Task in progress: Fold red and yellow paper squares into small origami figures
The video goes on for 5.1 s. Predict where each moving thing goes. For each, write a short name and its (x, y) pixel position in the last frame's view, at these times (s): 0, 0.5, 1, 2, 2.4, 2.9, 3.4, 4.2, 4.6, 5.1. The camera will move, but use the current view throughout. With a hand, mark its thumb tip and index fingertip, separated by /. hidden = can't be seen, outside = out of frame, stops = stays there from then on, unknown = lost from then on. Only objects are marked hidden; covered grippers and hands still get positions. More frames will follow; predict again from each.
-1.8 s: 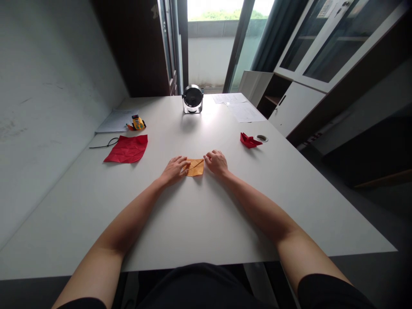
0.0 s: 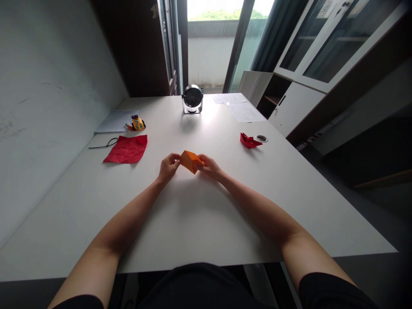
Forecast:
left hand: (181, 160)/(181, 159) (180, 164)/(187, 164) (187, 170)/(190, 170) (186, 168)/(192, 159) (185, 169)/(195, 165) (186, 170)/(193, 166) (185, 171)/(192, 165) (186, 167)/(191, 160) (188, 167)/(191, 162) (185, 162)/(190, 158)
right hand: (194, 165)/(195, 162) (197, 166)/(194, 167) (198, 166)/(196, 167) (198, 163)/(201, 162) (196, 164)/(199, 159) (200, 162)/(201, 158) (209, 156)/(207, 158) (196, 164)/(196, 161) (197, 164)/(192, 161) (193, 164)/(194, 159)

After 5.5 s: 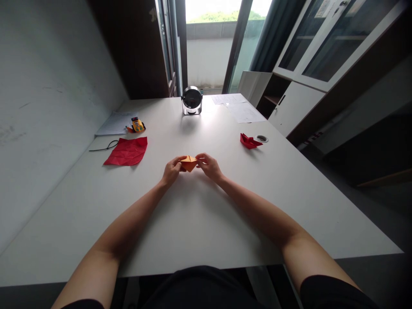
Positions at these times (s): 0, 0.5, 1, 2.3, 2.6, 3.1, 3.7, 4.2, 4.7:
orange-yellow origami paper: (189, 164) (191, 163) (191, 164) (187, 166) (188, 167) (193, 171) stops
left hand: (182, 163)/(187, 158) (186, 164)/(188, 159) (188, 165)/(188, 159) (186, 163)/(186, 157) (187, 164)/(187, 157) stops
right hand: (197, 162)/(196, 160) (200, 162)/(198, 161) (197, 162)/(197, 158) (195, 169)/(192, 167) (193, 167)/(193, 168) (195, 165)/(194, 164) (194, 165)/(194, 165) (196, 163)/(197, 161) (196, 164)/(196, 162)

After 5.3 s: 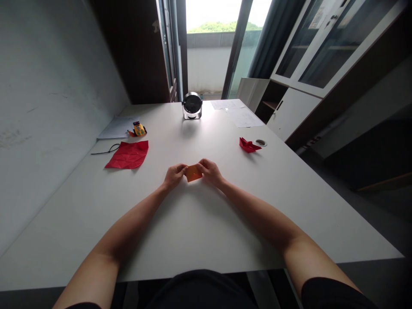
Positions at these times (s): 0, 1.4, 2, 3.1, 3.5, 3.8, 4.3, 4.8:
orange-yellow origami paper: (193, 173) (193, 166) (194, 163) (189, 164) (190, 161) (190, 162) (191, 164) (190, 169)
left hand: (189, 168)/(190, 170) (186, 166)/(187, 166) (192, 172)/(192, 172) (181, 162)/(182, 163) (183, 163)/(183, 163) (186, 165)/(183, 166) (188, 167)/(188, 164) (189, 168)/(191, 167)
right hand: (198, 165)/(199, 168) (195, 169)/(195, 168) (197, 165)/(200, 168) (197, 166)/(196, 167) (199, 164)/(199, 164) (197, 166)/(199, 166) (197, 166)/(196, 164) (195, 169)/(190, 167)

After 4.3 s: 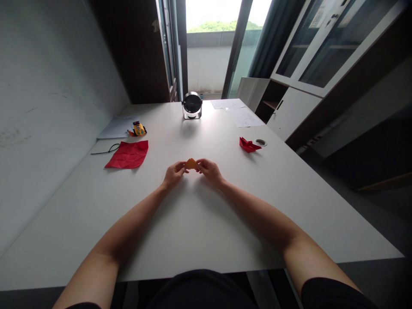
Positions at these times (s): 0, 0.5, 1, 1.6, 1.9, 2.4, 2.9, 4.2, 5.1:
right hand: (197, 165)/(196, 164) (195, 169)/(190, 167) (195, 170)/(191, 170) (195, 167)/(199, 171) (196, 165)/(198, 170) (195, 168)/(198, 172) (193, 172)/(195, 174) (192, 171)/(192, 170) (195, 169)/(194, 168)

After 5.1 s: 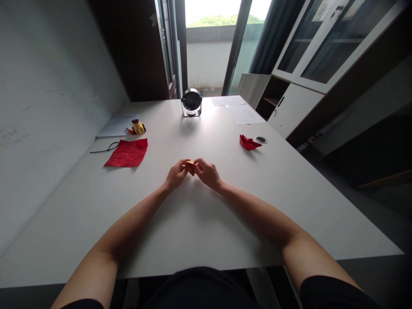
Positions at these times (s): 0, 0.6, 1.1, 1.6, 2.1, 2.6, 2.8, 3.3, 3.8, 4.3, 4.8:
left hand: (189, 169)/(191, 162) (189, 167)/(188, 164) (189, 166)/(188, 165) (187, 164)/(187, 164) (191, 168)/(191, 167) (186, 164)/(186, 164) (182, 161)/(182, 162) (178, 159)/(177, 160) (184, 163)/(183, 162) (191, 169)/(192, 169) (191, 169)/(189, 170)

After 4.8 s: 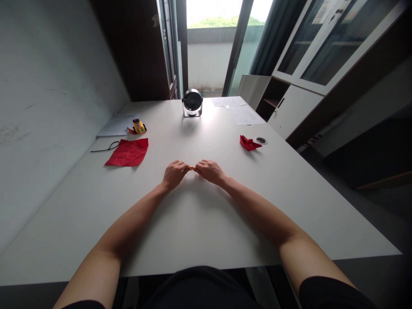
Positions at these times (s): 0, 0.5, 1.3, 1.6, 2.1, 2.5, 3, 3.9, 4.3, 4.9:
orange-yellow origami paper: (192, 168) (192, 167) (192, 162) (192, 162) (221, 148) (241, 144) (244, 145) stops
creased red paper square: (129, 153) (129, 153) (129, 153) (129, 153) (129, 153) (129, 153) (130, 152) (191, 161) (191, 167) (193, 169)
left hand: (191, 169)/(189, 170) (187, 166)/(187, 170) (184, 164)/(185, 165) (181, 162)/(183, 161) (167, 159)/(169, 156) (148, 155)/(147, 154) (145, 159)/(142, 157) (183, 173)/(187, 175) (184, 169)/(187, 164) (189, 176)/(190, 161)
right hand: (195, 170)/(198, 171) (199, 166)/(203, 170) (201, 166)/(202, 168) (203, 164)/(203, 166) (227, 153)/(227, 154) (244, 151)/(245, 150) (251, 153)/(252, 149) (224, 150)/(220, 148) (198, 165)/(194, 158) (195, 173)/(194, 159)

